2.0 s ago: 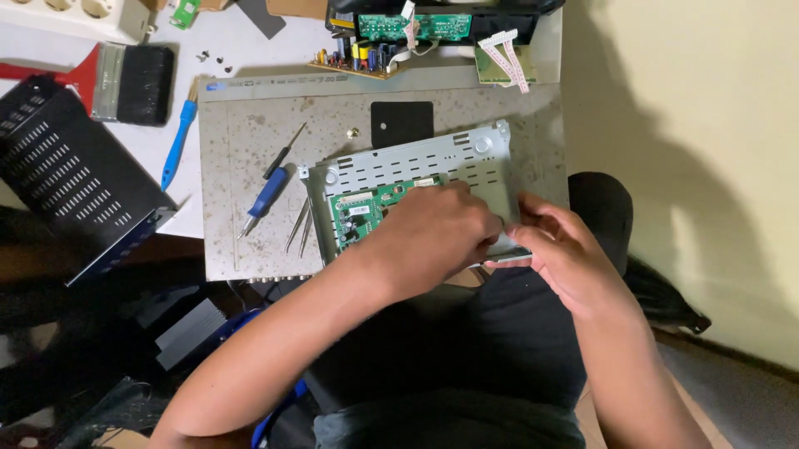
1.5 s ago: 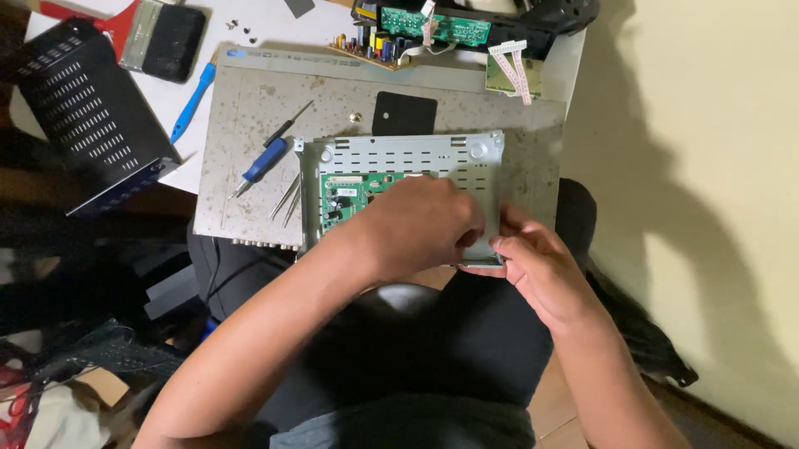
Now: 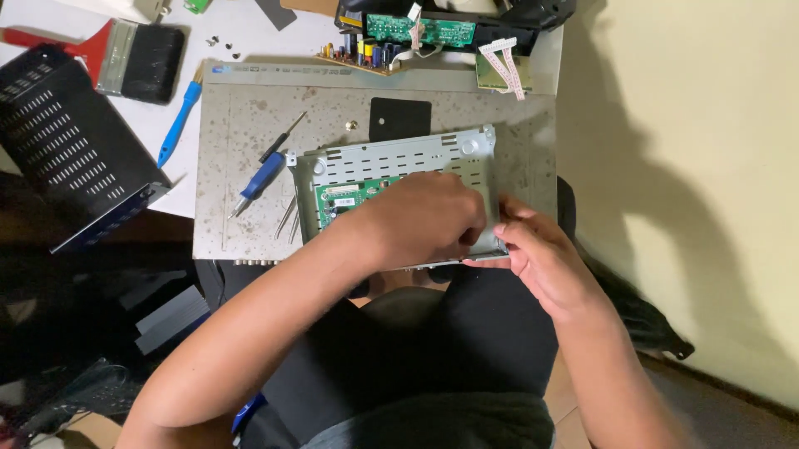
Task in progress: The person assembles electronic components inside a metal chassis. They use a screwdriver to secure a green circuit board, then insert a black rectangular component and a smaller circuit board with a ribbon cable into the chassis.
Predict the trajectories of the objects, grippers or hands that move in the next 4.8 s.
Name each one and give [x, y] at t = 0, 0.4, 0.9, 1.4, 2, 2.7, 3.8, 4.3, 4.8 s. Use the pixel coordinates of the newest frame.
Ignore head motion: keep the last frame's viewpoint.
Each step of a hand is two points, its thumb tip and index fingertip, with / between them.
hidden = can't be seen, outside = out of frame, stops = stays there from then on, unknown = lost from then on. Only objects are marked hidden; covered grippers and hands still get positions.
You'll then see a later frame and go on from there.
left hand: [463, 245]/[462, 245] [444, 229]/[442, 231] [440, 229]/[436, 231] [449, 249]/[456, 241] [455, 231]/[454, 229] [463, 232]/[457, 235] [455, 234]/[463, 233] [448, 217]/[453, 222] [433, 221]/[447, 227]
right hand: [499, 227]/[483, 215] [491, 226]/[470, 206] [490, 230]/[478, 201] [502, 235]/[493, 205] [492, 238]/[478, 204] [496, 233]/[474, 219] [496, 226]/[479, 211] [495, 227]/[481, 212] [485, 221]/[477, 230]

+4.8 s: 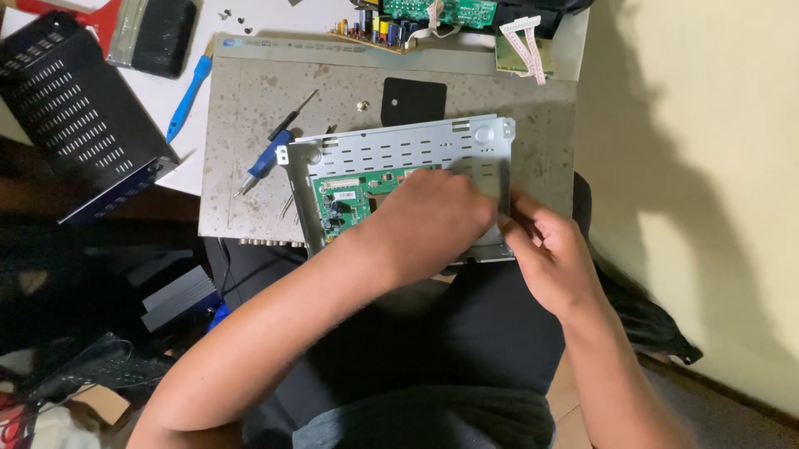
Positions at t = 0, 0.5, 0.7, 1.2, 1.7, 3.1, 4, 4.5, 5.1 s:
gray metal chassis with green circuit board: [401, 196] [401, 199] [400, 200] [402, 200] [403, 206] [407, 213] stops
small cream plastic standoff: [362, 106] [362, 106] [362, 106] [362, 106] [359, 133] hidden hidden hidden hidden
left hand: [444, 217]/[458, 224] [452, 233]/[458, 233] [453, 235]/[460, 234] [457, 215]/[467, 210] [354, 119]/[352, 107] [481, 159]/[478, 168] [472, 166]/[476, 170] [471, 163]/[475, 167] [466, 157]/[478, 158]
right hand: [498, 219]/[489, 228] [491, 220]/[499, 212] [493, 221]/[501, 207] [511, 214]/[504, 192] [510, 209]/[505, 187] [499, 195]/[501, 165] [494, 193]/[502, 167] [498, 193]/[501, 167] [499, 188]/[503, 169]

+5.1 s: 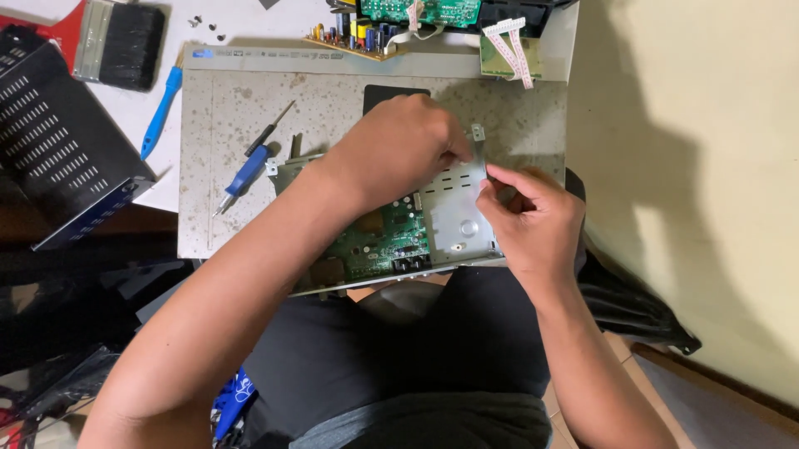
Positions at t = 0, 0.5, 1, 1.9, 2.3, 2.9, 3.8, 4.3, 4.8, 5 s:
gray metal chassis with green circuit board: [388, 216] [384, 215] [395, 217] [405, 213] [416, 216] [487, 301] [434, 255] [416, 222] [416, 205] [381, 175]
left hand: [452, 155]/[464, 157] [440, 150]/[449, 155] [242, 241]/[244, 256] [327, 276]/[290, 235] [341, 274]/[297, 237] [243, 93]/[216, 46] [226, 119]/[216, 85] [368, 298]/[365, 269] [369, 290]/[379, 265] [330, 291]/[327, 265]
right hand: [487, 186]/[490, 166] [483, 185]/[485, 166] [485, 199]/[490, 175] [503, 200]/[509, 176] [518, 199]/[522, 178] [610, 270]/[594, 272] [525, 231]/[538, 194] [512, 198]/[519, 162] [515, 187]/[522, 151] [524, 157]/[522, 120]

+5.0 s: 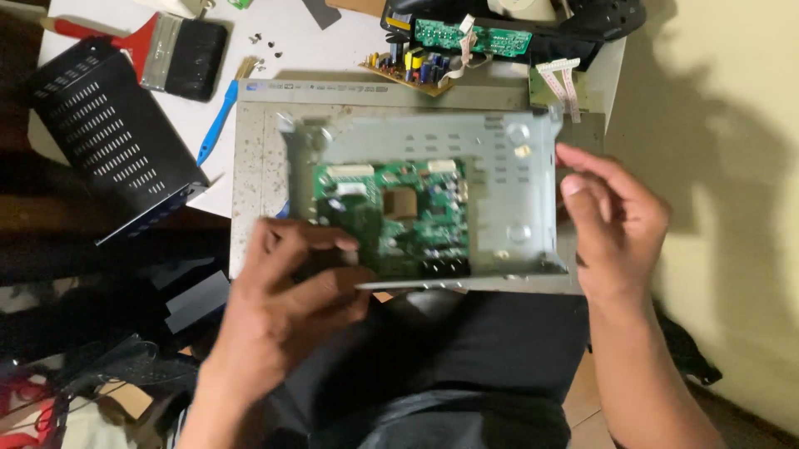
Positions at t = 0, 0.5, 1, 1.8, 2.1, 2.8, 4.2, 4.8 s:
gray metal chassis with green circuit board: [424, 200] [199, 103] [171, 138] [445, 218] [442, 218] [443, 223] [471, 227] [458, 226]
black plastic sheet with a hole: [433, 142] [427, 148] [447, 160] [468, 136] stops
left hand: [369, 308]/[370, 284] [155, 211]/[118, 201] [146, 243]/[106, 228] [391, 288]/[391, 274] [391, 292]/[397, 271] [407, 290]/[402, 269] [254, 85]/[250, 70] [260, 81]/[256, 67]
right hand: [564, 189]/[564, 153] [438, 212]/[425, 167] [453, 207]/[442, 177] [562, 219]/[570, 186] [536, 227]/[557, 185] [538, 226]/[553, 183] [556, 216]/[575, 184] [546, 215]/[563, 178]

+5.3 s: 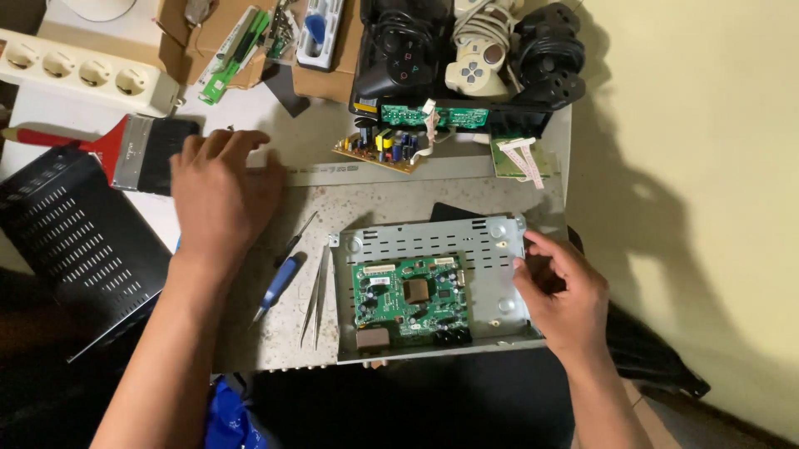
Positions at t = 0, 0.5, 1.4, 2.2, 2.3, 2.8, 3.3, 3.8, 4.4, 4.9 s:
black plastic sheet with a hole: [454, 213] [454, 213] [454, 213] [454, 213] [429, 203] [445, 189] [447, 177] [479, 268] [483, 277] [489, 288]
brown power board with capacitors: [378, 146] [391, 139] [376, 135] [347, 131] [344, 133] [345, 132] [344, 131] stops
black front panel with circuit boards and ribbon cable: [469, 120] [469, 120] [464, 124] [461, 148] stops
left hand: [267, 157]/[263, 143] [392, 147]/[407, 139] [391, 118]/[397, 102] [346, 113]/[346, 105] [341, 115]/[341, 100] [339, 136]/[335, 105] [343, 143]/[339, 106] [342, 141]/[343, 107] stops
right hand: [522, 261]/[526, 232] [522, 260]/[519, 235] [527, 161]/[535, 141] [456, 201]/[425, 187] [441, 200]/[412, 199] [467, 172]/[452, 173] [450, 187]/[441, 149] [507, 300]/[497, 294] [481, 306]/[455, 226] [506, 326]/[486, 249]

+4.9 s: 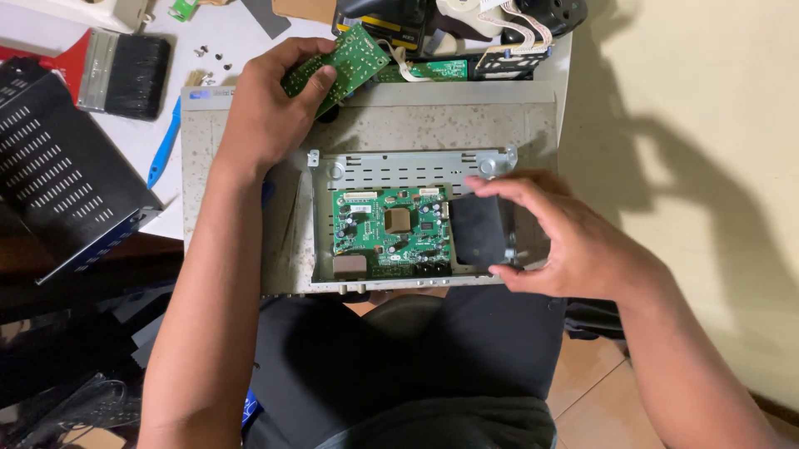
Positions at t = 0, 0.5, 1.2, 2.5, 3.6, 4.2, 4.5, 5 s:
black plastic sheet with a hole: [481, 229] [482, 230] [482, 244] [488, 267] stops
brown power board with capacitors: [336, 71] [338, 70] [340, 69] [437, 133] [401, 180] [331, 152] [325, 165] [322, 232]
black front panel with circuit boards and ribbon cable: [454, 70] [454, 70] [454, 70] [463, 78] [511, 55] [447, 121] [427, 126] [499, 159]
left hand: [328, 75]/[330, 48] [329, 74]/[332, 46] [329, 75]/[333, 47] [438, 192]/[452, 127] [385, 228]/[389, 208] [283, 183]/[245, 166] [278, 199]/[257, 160] [310, 261]/[243, 206]
right hand: [499, 276]/[479, 191] [503, 260]/[469, 192] [498, 273]/[479, 252] [525, 106]/[536, 56] [564, 146]/[571, 146] [559, 200]/[565, 177] [519, 235]/[541, 198] [543, 278]/[554, 301]

